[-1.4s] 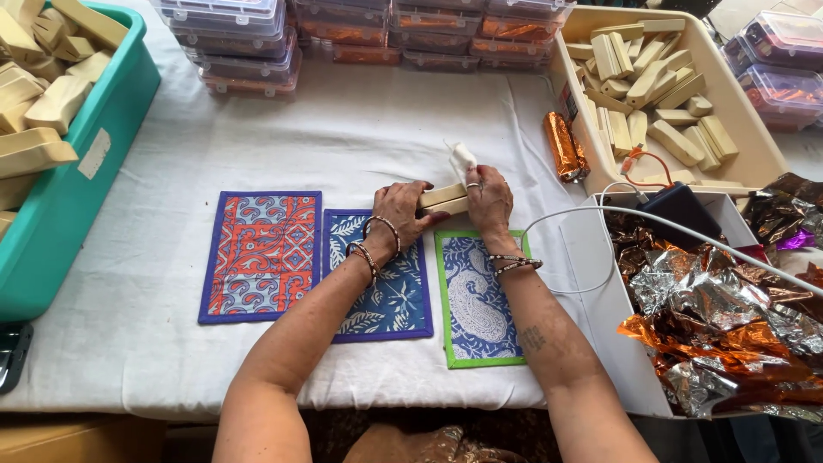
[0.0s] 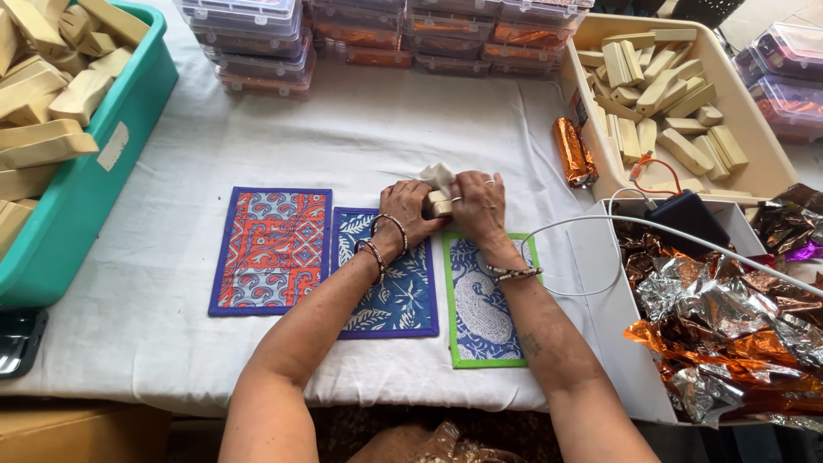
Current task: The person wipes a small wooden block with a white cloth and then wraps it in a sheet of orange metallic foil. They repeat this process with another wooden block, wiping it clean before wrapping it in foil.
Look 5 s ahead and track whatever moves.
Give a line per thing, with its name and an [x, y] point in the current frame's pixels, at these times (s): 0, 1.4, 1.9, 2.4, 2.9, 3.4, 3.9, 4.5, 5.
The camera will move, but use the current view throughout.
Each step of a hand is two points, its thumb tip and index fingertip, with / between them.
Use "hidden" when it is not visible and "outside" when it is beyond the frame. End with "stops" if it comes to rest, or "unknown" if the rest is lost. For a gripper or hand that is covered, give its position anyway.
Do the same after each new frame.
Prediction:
bundle of pale wooden blocks: [441, 202] [457, 199] [452, 199] [447, 206] [463, 194] [450, 198] stops
small white cloth: [438, 177] [492, 164] [463, 163] [448, 172] [489, 150] [433, 176] [497, 149] [495, 151] [465, 172]
left hand: [446, 222]/[429, 190] [452, 221]/[432, 191] [453, 222]/[433, 195] [447, 206]/[428, 205] [444, 207]/[446, 184] [439, 212]/[439, 187] [444, 200]/[439, 180] [449, 215]/[428, 181] [447, 223]/[430, 188]
right hand: [452, 183]/[454, 179] [493, 169]/[497, 176] [470, 175]/[476, 180] [467, 175]/[469, 176] [501, 163]/[497, 167] [452, 180]/[456, 168] [489, 170]/[495, 158] [496, 167]/[500, 159] [478, 174]/[481, 169]

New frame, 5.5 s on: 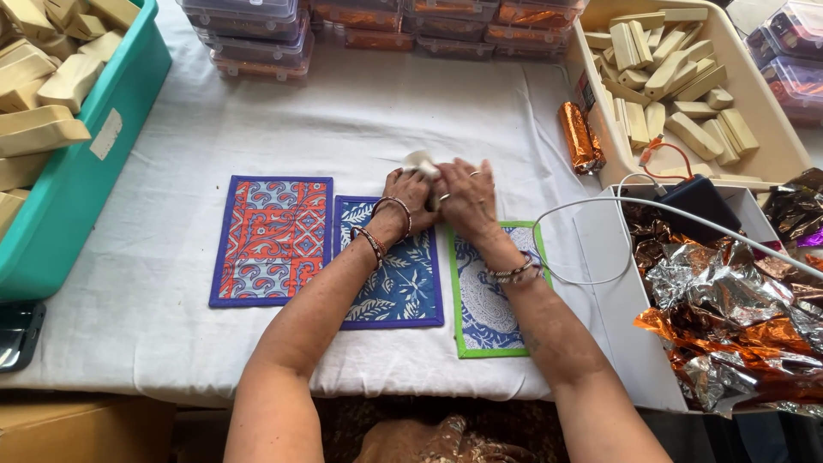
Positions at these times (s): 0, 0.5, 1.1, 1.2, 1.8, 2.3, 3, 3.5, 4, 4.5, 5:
bundle of pale wooden blocks: [440, 192] [453, 188] [458, 185] [459, 187] [456, 191] [444, 191] [443, 190] [468, 188] [456, 190] [468, 182] [466, 191]
small white cloth: [422, 163] [473, 174] hidden hidden hidden hidden [445, 174] [499, 161] [466, 167] [511, 165] [509, 167]
left hand: [444, 214]/[434, 185] [451, 213]/[441, 164] [447, 209]/[437, 170] [448, 213]/[440, 176] [451, 215]/[439, 182] [446, 213]/[436, 179] [444, 190]/[432, 185] [457, 203]/[452, 168] [454, 203]/[445, 182] [459, 209]/[455, 176] [454, 201]/[451, 182]
right hand: [437, 179]/[436, 165] [470, 161]/[480, 172] [494, 150]/[495, 164] [494, 149]/[496, 160] [478, 159]/[479, 170] [439, 173]/[444, 170] [457, 165]/[458, 168] [504, 149]/[501, 157] [466, 163]/[467, 167] [520, 149]/[519, 153] [519, 154]/[509, 160]

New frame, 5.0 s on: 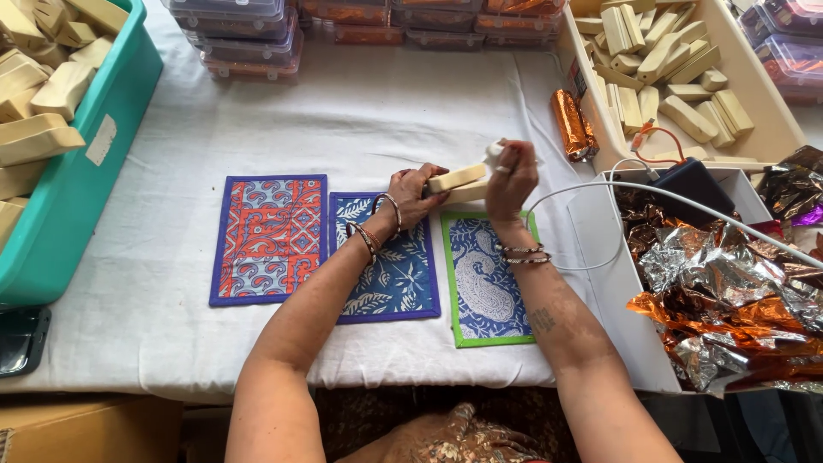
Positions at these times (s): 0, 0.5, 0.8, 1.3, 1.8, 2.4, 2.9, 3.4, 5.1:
small white cloth: [498, 156] [495, 152] [494, 150] [512, 149] [527, 147] [566, 166] stops
right hand: [509, 143]/[500, 150] [454, 160]/[461, 164] [495, 141]/[499, 150] [498, 156]/[497, 157] [538, 163]/[535, 153] [491, 153]/[499, 149] [440, 199]/[443, 168] [441, 200]/[445, 168] [447, 195]/[455, 163]

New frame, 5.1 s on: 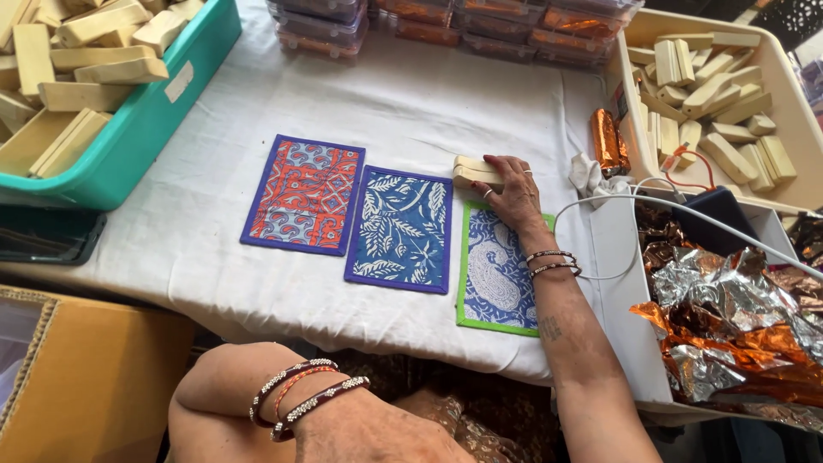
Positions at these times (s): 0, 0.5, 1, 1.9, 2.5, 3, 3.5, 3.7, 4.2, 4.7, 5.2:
bundle of pale wooden blocks: [480, 172] [480, 166] [488, 171] [492, 171] stops
orange metallic foil sheet: [733, 351] [733, 351] [733, 351] [733, 351] [733, 351] [733, 351] [733, 351] [733, 351] [733, 351] [743, 340] [763, 329]
right hand: [473, 186]/[486, 157] [481, 187]/[490, 159] [488, 184]/[493, 152] [466, 214]/[472, 199] [734, 347]/[740, 319] outside [752, 349]/[783, 310] [733, 401]/[752, 343] [778, 349]/[784, 338] [781, 364]/[787, 351] [787, 387]/[787, 365]

